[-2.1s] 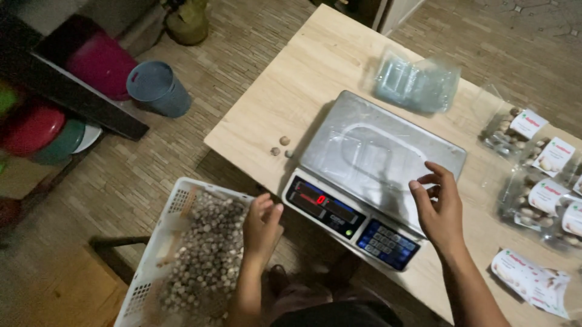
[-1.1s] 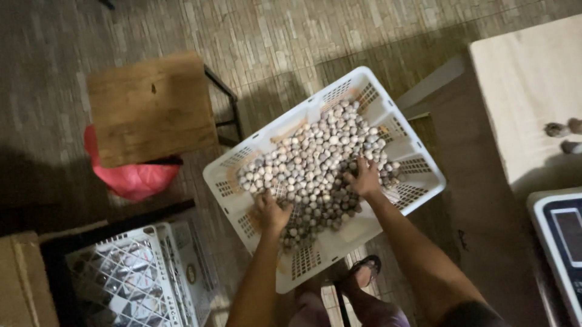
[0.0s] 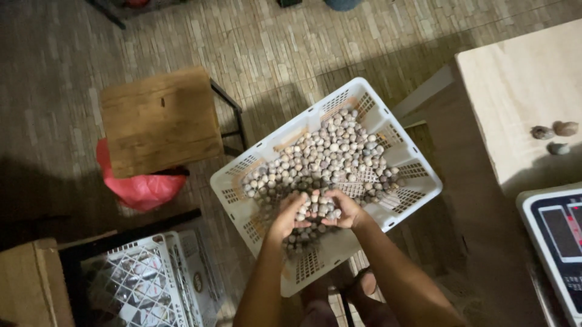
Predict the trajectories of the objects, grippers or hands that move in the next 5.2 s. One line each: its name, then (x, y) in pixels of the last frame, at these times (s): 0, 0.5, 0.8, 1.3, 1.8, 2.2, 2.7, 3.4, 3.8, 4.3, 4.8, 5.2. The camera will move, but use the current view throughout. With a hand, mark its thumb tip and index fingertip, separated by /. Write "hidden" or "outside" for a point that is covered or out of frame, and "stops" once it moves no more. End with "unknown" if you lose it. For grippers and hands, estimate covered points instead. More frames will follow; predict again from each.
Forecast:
handful of garlic bulbs: (317, 208) (315, 212) (316, 210) (514, 238) outside outside outside outside stops
left hand: (307, 193)/(305, 201) (305, 200)/(304, 195) (301, 199)/(301, 203) (357, 196)/(356, 190) outside outside outside outside outside outside (571, 310)/(577, 312) (528, 302)/(531, 303)
right hand: (322, 193)/(318, 200) (317, 196)/(319, 191) (333, 193)/(333, 186) (496, 222)/(488, 197) outside outside outside outside outside outside outside outside

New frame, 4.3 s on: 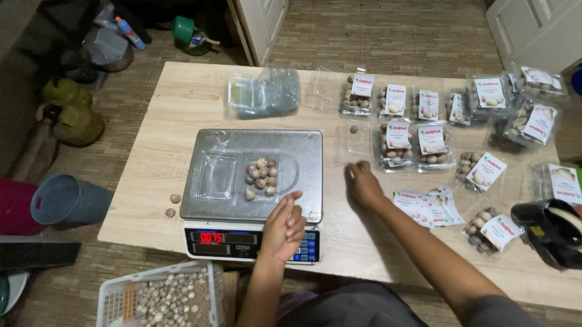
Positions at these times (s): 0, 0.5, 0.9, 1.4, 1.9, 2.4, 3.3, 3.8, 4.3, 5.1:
small garlic bulb: (354, 129) hidden hidden hidden (282, 171) hidden hidden hidden hidden hidden
small garlic bulb: hidden hidden hidden hidden hidden hidden hidden (182, 285) (178, 287) (184, 268)
left hand: (289, 200)/(301, 193) (264, 253)/(273, 246) (268, 264)/(276, 257) (261, 239)/(263, 229) (261, 194)/(259, 179) (260, 191)/(261, 186) (161, 290)/(163, 283) (188, 281)/(184, 278) (183, 284)/(179, 279) (186, 270)/(181, 262)
right hand: (348, 177)/(349, 169) (331, 127)/(331, 119) (343, 115)/(343, 124) (338, 172)/(338, 171) (286, 173)/(284, 164) (278, 174)/(274, 171) (345, 169)/(347, 155) (286, 178)/(283, 168) (282, 175)/(281, 172) (298, 177)/(296, 169)

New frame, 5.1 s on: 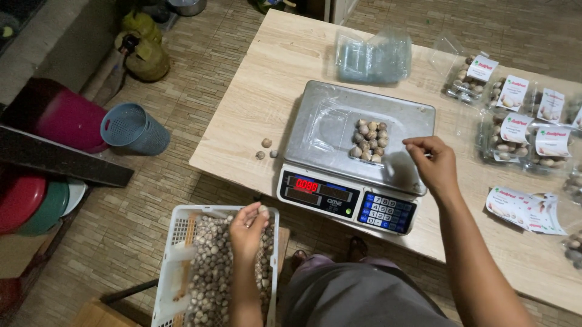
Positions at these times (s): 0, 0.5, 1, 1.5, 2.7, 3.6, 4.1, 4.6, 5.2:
small garlic bulb: (263, 211) (336, 202) (380, 133) hidden hidden hidden hidden hidden hidden
small garlic bulb: hidden hidden hidden hidden hidden (297, 269) (347, 222) (376, 141) (369, 137)
left hand: (266, 213)/(259, 205) (335, 205)/(331, 197) (320, 207)/(318, 199) (285, 232)/(285, 228) (258, 297)/(252, 289) (291, 251)/(303, 261) (338, 204)/(354, 222) (324, 201)/(346, 205) (314, 197)/(334, 201)
right hand: (407, 147)/(406, 139) (339, 205)/(335, 196) (379, 133)/(381, 130) (413, 131)/(411, 128) (334, 260)/(330, 256) (308, 268)/(298, 252) (346, 221)/(344, 216) (374, 147)/(372, 138) (389, 132)/(386, 125)

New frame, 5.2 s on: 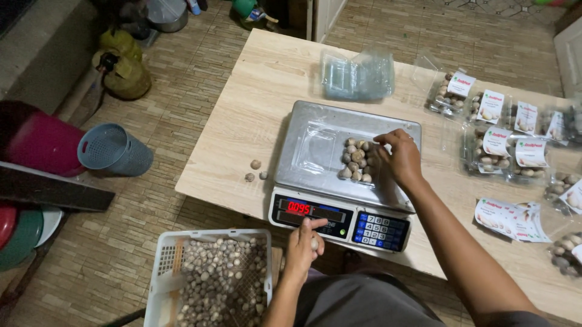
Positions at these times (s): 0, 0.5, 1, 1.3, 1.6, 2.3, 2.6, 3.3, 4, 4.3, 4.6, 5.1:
white printed product label: hidden hidden hidden hidden hidden (491, 213) (492, 211) (493, 210) (407, 204) (366, 217) (373, 191) (360, 156)
left hand: (307, 219)/(327, 221) (304, 225)/(323, 229) (301, 263)/(308, 257) (297, 261)/(306, 255) (300, 255)/(306, 259) (366, 254)/(357, 266) (380, 257)/(371, 269) (401, 251)/(395, 262) (397, 218)/(399, 227) (372, 212)/(369, 219) (372, 204)/(368, 207) (354, 166)/(354, 159)
right hand: (377, 148)/(374, 141) (385, 147)/(385, 137) (421, 170)/(417, 167) (412, 177)/(408, 173) (405, 188)/(402, 187) (475, 223)/(478, 217) (480, 223)/(482, 223) (478, 220)/(478, 218) (426, 216)/(425, 215) (376, 217)/(389, 190) (380, 179)/(384, 188) (370, 147)/(375, 144)

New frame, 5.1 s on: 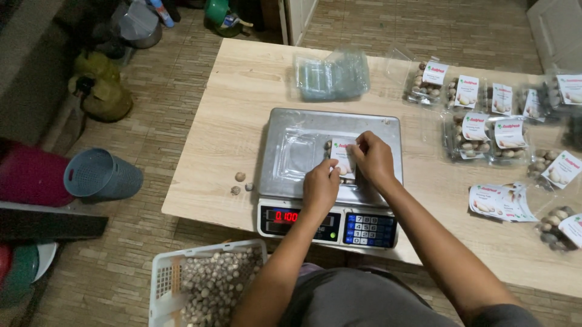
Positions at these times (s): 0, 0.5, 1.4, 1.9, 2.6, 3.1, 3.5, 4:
clear plastic clamshell container: (318, 157) (318, 157) (318, 157) (321, 159) (344, 164) (347, 164) (345, 161) (344, 160)
handful of garlic bulbs: (333, 156) (333, 156) (333, 156) (333, 156) (345, 173) (346, 172) (340, 167) (341, 165)
left hand: (337, 169)/(338, 163) (338, 172)/(337, 166) (339, 169)/(343, 158) (268, 157)/(265, 148) (340, 164)/(342, 148) (345, 173)/(346, 161) (326, 162)/(321, 155) (258, 148)/(259, 138)
right hand: (352, 148)/(357, 144) (338, 161)/(340, 148) (345, 174)/(346, 146) (338, 177)/(341, 164) (355, 177)/(353, 153) (363, 166)/(364, 159) (364, 165)/(361, 165) (398, 150)/(394, 152)

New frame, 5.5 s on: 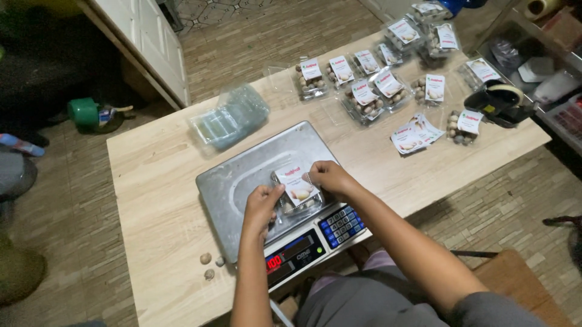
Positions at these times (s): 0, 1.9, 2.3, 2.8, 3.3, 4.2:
clear plastic clamshell container: (296, 190) (157, 164) (158, 154) (134, 147) stops
handful of garlic bulbs: (294, 197) (160, 169) (160, 160) (143, 152) stops
white printed product label: (296, 183) (165, 162) (169, 151) (150, 147) stops
clear plastic clamshell container: hidden (230, 117) (230, 117) (230, 117) (236, 118) (226, 99)
left hand: (282, 187)/(277, 193) (159, 162)/(158, 163) (162, 153)/(156, 155) (129, 128)/(130, 126) (212, 135)/(207, 141) (197, 119)/(187, 120)

